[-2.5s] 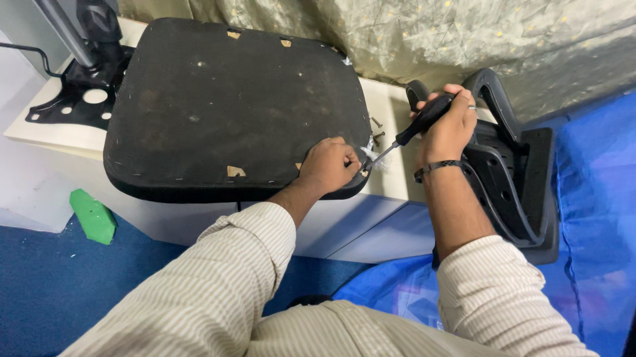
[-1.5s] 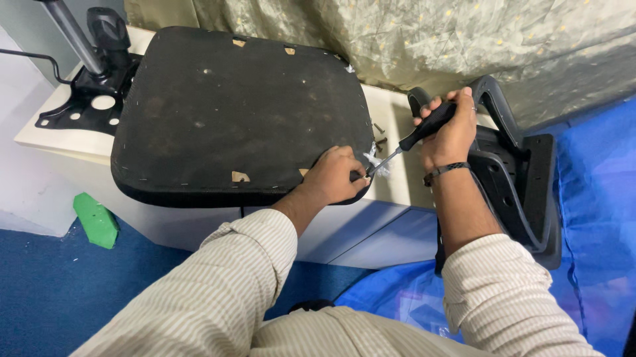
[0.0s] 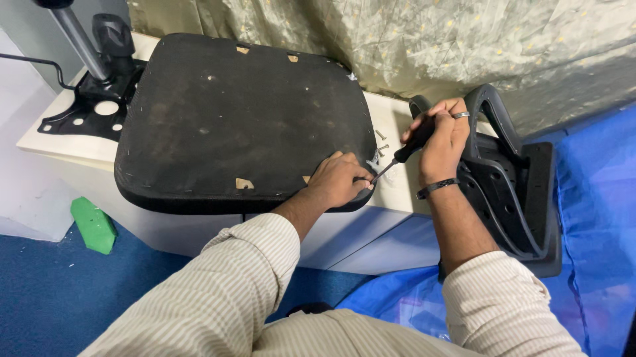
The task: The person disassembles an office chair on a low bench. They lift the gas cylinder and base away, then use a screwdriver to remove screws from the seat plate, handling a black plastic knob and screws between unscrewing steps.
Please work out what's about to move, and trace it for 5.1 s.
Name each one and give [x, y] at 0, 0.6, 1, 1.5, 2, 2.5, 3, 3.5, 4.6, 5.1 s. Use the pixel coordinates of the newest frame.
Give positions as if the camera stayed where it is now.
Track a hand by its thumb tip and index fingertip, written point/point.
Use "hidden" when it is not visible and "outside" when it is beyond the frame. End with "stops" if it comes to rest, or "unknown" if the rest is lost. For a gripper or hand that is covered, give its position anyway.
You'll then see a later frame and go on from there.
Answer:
black-handled screwdriver: [409, 148] [407, 152] [396, 151] [404, 151] [407, 144] [406, 143] [400, 144] [406, 144] [403, 145] [397, 136]
right hand: [443, 105]/[435, 112] [432, 119]/[422, 126] [413, 118]/[409, 128] [426, 121]/[420, 119] [424, 113]/[421, 115] [421, 100]/[424, 108] [415, 112]/[413, 112] [421, 111]/[422, 110] [419, 118]/[431, 109] [408, 114]/[411, 104]

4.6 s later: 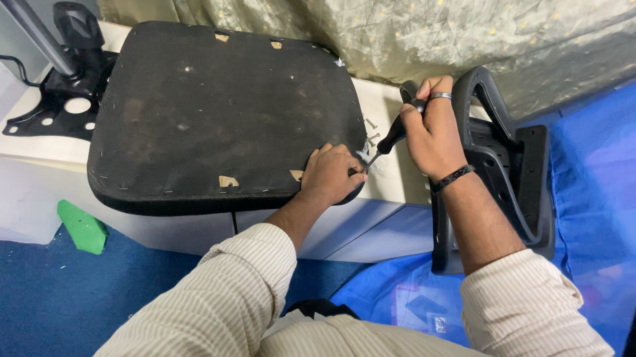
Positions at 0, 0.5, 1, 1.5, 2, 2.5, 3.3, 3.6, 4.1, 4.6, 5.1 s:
black-handled screwdriver: [393, 136] [386, 126] [392, 128] [400, 137] [399, 132] [393, 130] [395, 125] [395, 132] [383, 136] [388, 134] [378, 130]
left hand: [366, 178]/[360, 175] [367, 179]/[359, 174] [361, 176]/[360, 173] [361, 176]/[361, 174] [362, 176]/[357, 174] [363, 175]/[358, 174] [349, 172]/[367, 159] [352, 175]/[361, 166] [359, 174]/[356, 170] stops
right hand: [409, 105]/[422, 95] [397, 102]/[399, 91] [415, 97]/[406, 92] [437, 94]/[423, 105] [432, 86]/[429, 88] [419, 90]/[413, 95] [425, 89]/[410, 84] [416, 99]/[413, 92] [396, 103]/[388, 102] [405, 104]/[405, 97] [384, 114]/[388, 91]

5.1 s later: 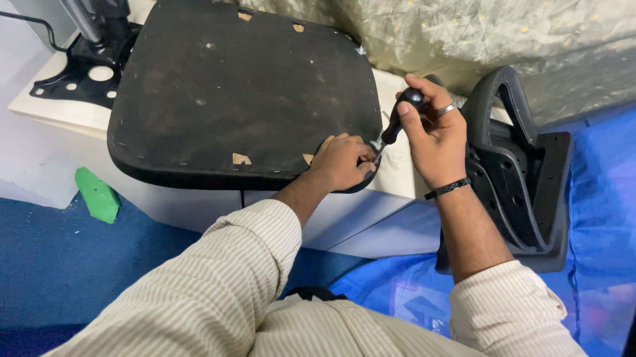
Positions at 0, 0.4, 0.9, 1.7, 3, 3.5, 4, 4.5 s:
black-handled screwdriver: [396, 123] [409, 123] [399, 122] [411, 124] [404, 131] [404, 127] [405, 127] [415, 128]
right hand: [403, 107]/[410, 83] [419, 103]/[430, 81] [407, 101]/[421, 85] [437, 99]/[433, 81] [417, 105]/[420, 91] [418, 108]/[420, 89] [421, 104]/[424, 90] [428, 103]/[438, 88]

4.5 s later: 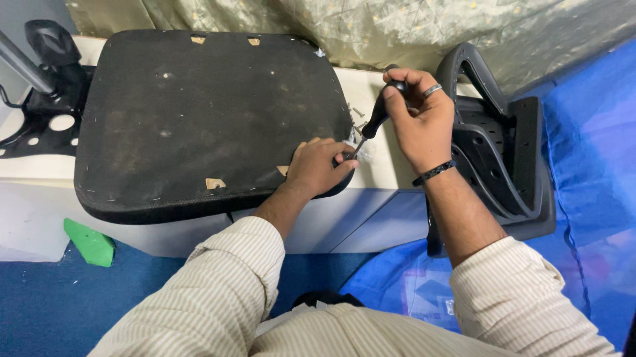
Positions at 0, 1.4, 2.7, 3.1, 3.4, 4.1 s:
black-handled screwdriver: [377, 119] [364, 104] stops
left hand: [355, 166]/[352, 155] [364, 123]/[372, 84] [358, 138]/[343, 126] [357, 141]/[347, 123] [364, 135]/[353, 123] [357, 138]/[344, 132]
right hand: [384, 94]/[391, 77] [371, 98]/[373, 75] [361, 99]/[364, 79] [366, 101]/[366, 77] stops

